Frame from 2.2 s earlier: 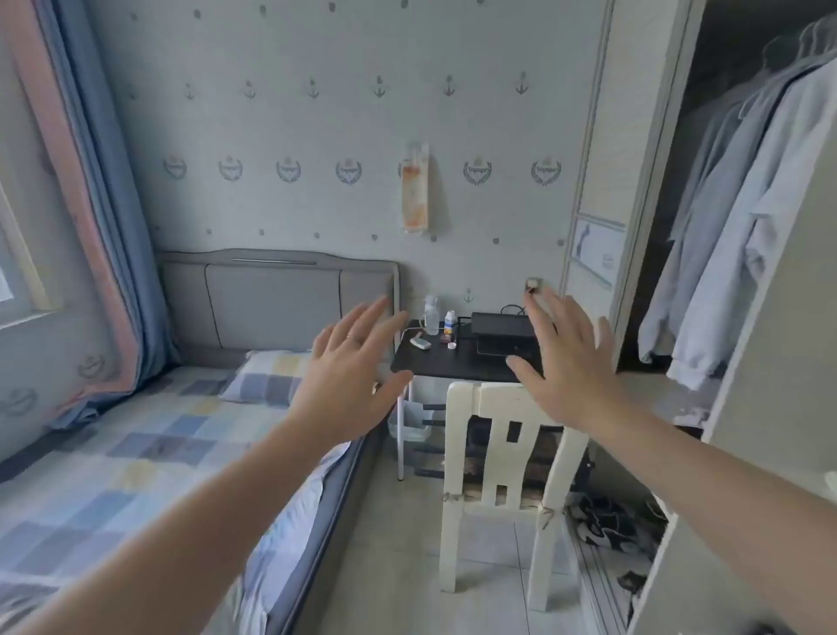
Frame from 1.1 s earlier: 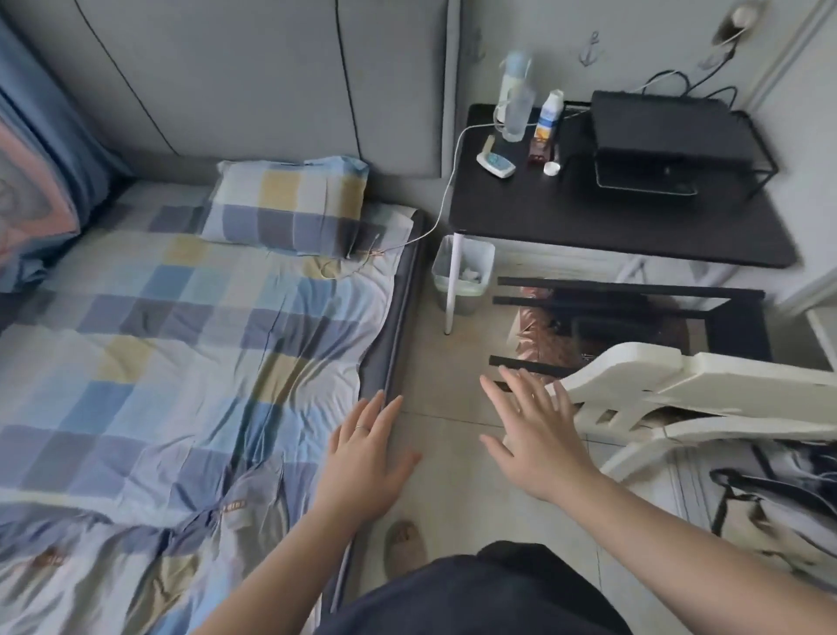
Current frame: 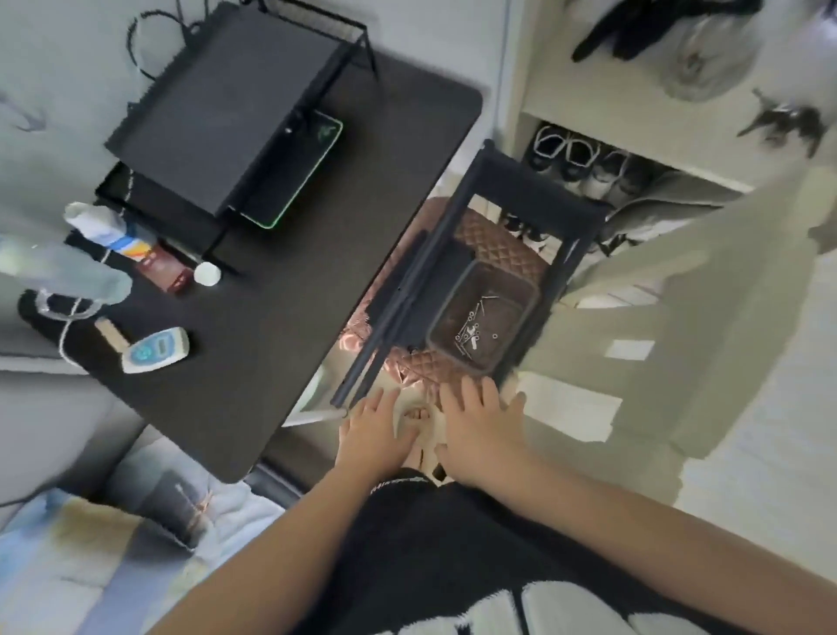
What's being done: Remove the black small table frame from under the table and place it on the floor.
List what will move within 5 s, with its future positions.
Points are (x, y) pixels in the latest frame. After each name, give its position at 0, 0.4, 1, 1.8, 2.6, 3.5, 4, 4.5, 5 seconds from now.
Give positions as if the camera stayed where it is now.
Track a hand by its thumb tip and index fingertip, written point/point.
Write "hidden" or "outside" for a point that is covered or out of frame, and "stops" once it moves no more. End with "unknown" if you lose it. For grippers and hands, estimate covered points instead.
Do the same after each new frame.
black four-legged table frame: (490, 242) (490, 242) (493, 256) (497, 234) (538, 69) hidden hidden outside outside
left hand: (415, 419)/(395, 384) (391, 393)/(380, 350) (386, 375)/(373, 366) (381, 347)/(369, 357) (344, 378)/(309, 404) unknown
right hand: (435, 437)/(445, 377) (435, 425)/(462, 385) (456, 419)/(471, 425) (471, 408)/(472, 420) (493, 461)/(496, 483) unknown

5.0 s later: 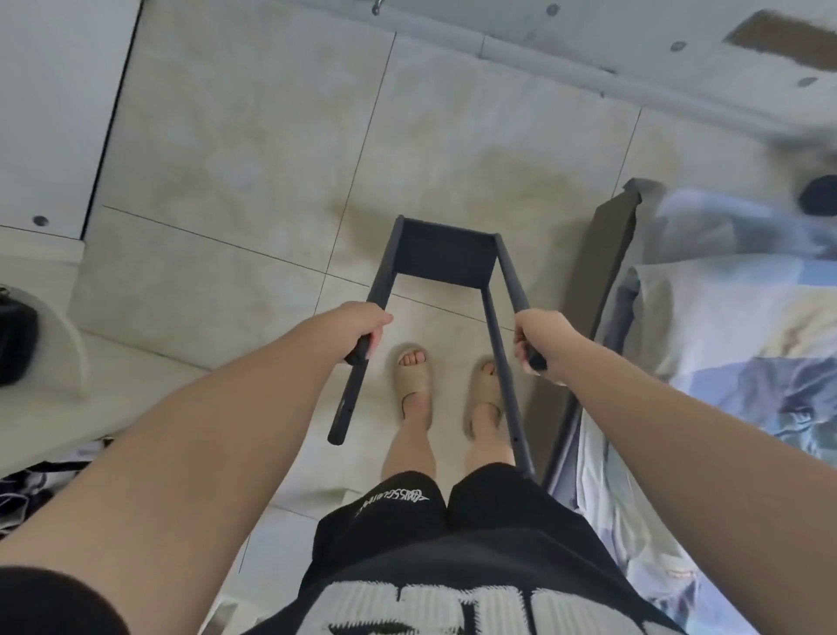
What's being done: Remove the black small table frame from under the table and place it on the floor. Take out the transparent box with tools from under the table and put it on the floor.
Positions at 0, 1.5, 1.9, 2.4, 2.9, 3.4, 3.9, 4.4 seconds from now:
left hand: (386, 320)/(383, 344) (353, 362)/(327, 300) (299, 523)/(220, 453) outside outside outside outside outside
right hand: (522, 337)/(518, 338) (469, 358)/(474, 288) (394, 488)/(351, 414) outside outside outside outside outside

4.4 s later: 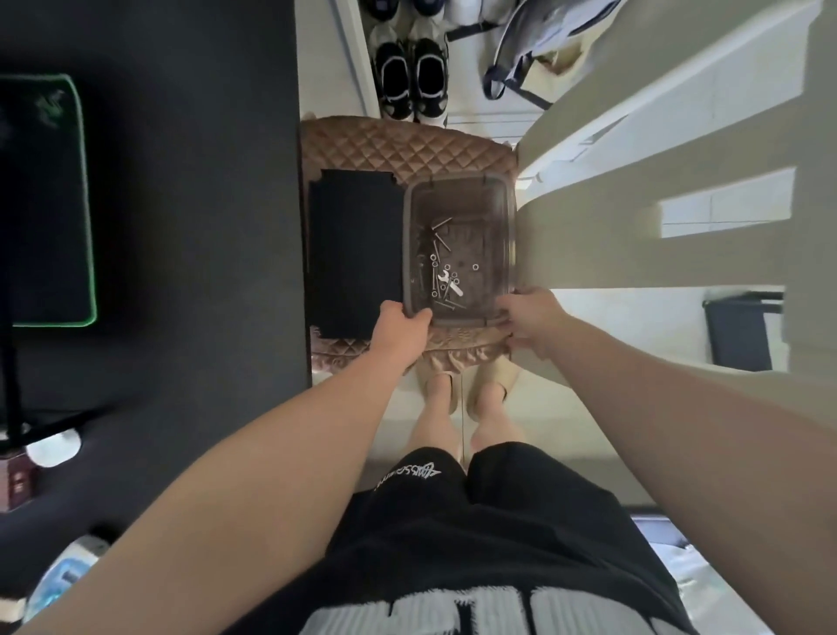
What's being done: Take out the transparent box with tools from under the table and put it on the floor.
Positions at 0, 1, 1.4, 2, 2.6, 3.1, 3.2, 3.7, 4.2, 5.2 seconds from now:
transparent plastic box with tools: (458, 249) outside hidden outside outside (720, 445) (698, 430) (686, 397) (678, 387) (678, 387)
left hand: (425, 308)/(407, 312) outside/(332, 4) unknown
right hand: (498, 306)/(498, 306) outside unknown

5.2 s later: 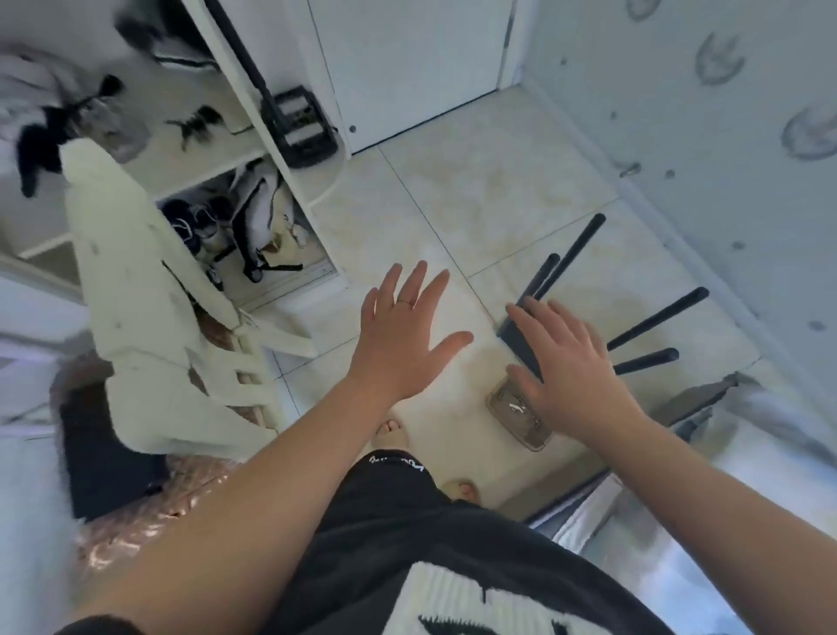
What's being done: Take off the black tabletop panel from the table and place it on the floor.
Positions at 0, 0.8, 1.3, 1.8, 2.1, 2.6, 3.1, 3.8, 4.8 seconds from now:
black notched tabletop panel: (105, 458) (105, 458) (105, 458) (100, 439) (106, 438) (88, 448) outside outside (434, 295)
left hand: (466, 329)/(441, 271) outside (101, 500)/(96, 503) (107, 503)/(112, 515) (108, 497)/(115, 515) (89, 496)/(101, 494) outside/(0, 489) outside (424, 314)/(425, 325)
right hand: (507, 361)/(512, 297) outside (81, 504)/(75, 466) (149, 491)/(150, 478) (143, 478)/(158, 473) (117, 464)/(139, 465) outside/(41, 448) outside (468, 294)/(466, 293)

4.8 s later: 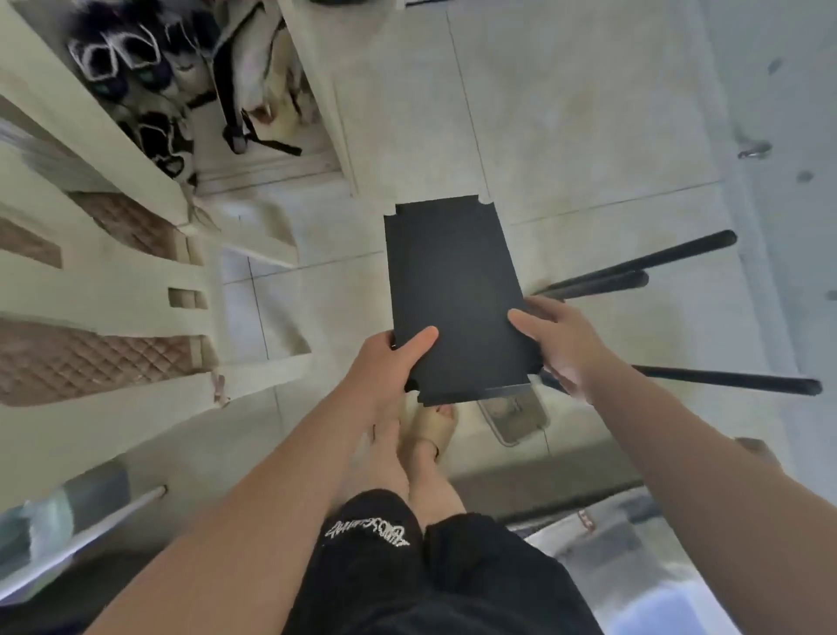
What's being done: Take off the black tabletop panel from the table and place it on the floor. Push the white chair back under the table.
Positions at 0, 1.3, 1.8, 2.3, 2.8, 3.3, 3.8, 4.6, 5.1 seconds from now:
black notched tabletop panel: (458, 299) (452, 304) (447, 312) (447, 312) (447, 312) (447, 312) hidden hidden hidden
white chair with brown cushion: (118, 301) (118, 301) (118, 301) (118, 301) (118, 301) (118, 301) (118, 301) outside outside
left hand: (435, 327)/(431, 336) (455, 346)/(452, 339) (419, 362)/(401, 332) (368, 366)/(315, 311) outside outside outside (50, 289)/(79, 293) (22, 316)/(69, 330)
right hand: (508, 311)/(504, 302) (476, 322)/(482, 313) (447, 346)/(449, 317) (410, 377)/(410, 317) outside unknown

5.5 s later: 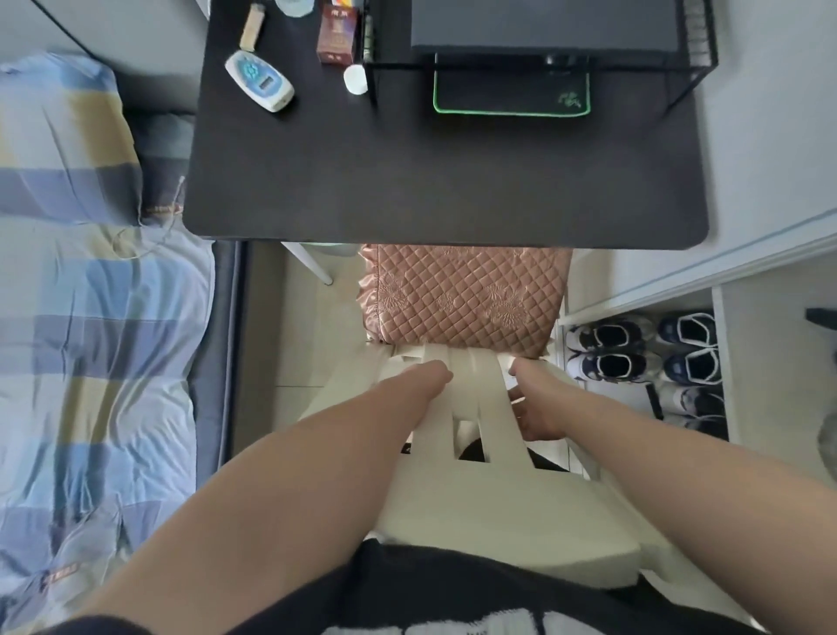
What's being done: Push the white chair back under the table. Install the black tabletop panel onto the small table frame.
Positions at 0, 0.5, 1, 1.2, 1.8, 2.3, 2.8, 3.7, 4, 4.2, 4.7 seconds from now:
white chair with brown cushion: (464, 373) (509, 310) (533, 317) (544, 293) (528, 247) (528, 247) (528, 247) (528, 247) (528, 247) (528, 247) hidden
left hand: (448, 375)/(437, 384) (492, 292)/(466, 305) (503, 275)/(492, 286) (509, 265)/(495, 283) (500, 158)/(474, 189) (431, 64)/(421, 39) (302, 58)/outside (668, 555)/(783, 521) (612, 530)/(678, 530) (566, 541)/(625, 551) outside
right hand: (505, 378)/(493, 401) (548, 292)/(538, 303) (538, 264)/(529, 281) (539, 249)/(533, 272) (569, 141)/(559, 156) (496, 67)/outside (352, 74)/outside (682, 593)/(813, 633) (611, 568)/(674, 596) (559, 579)/(609, 608) outside

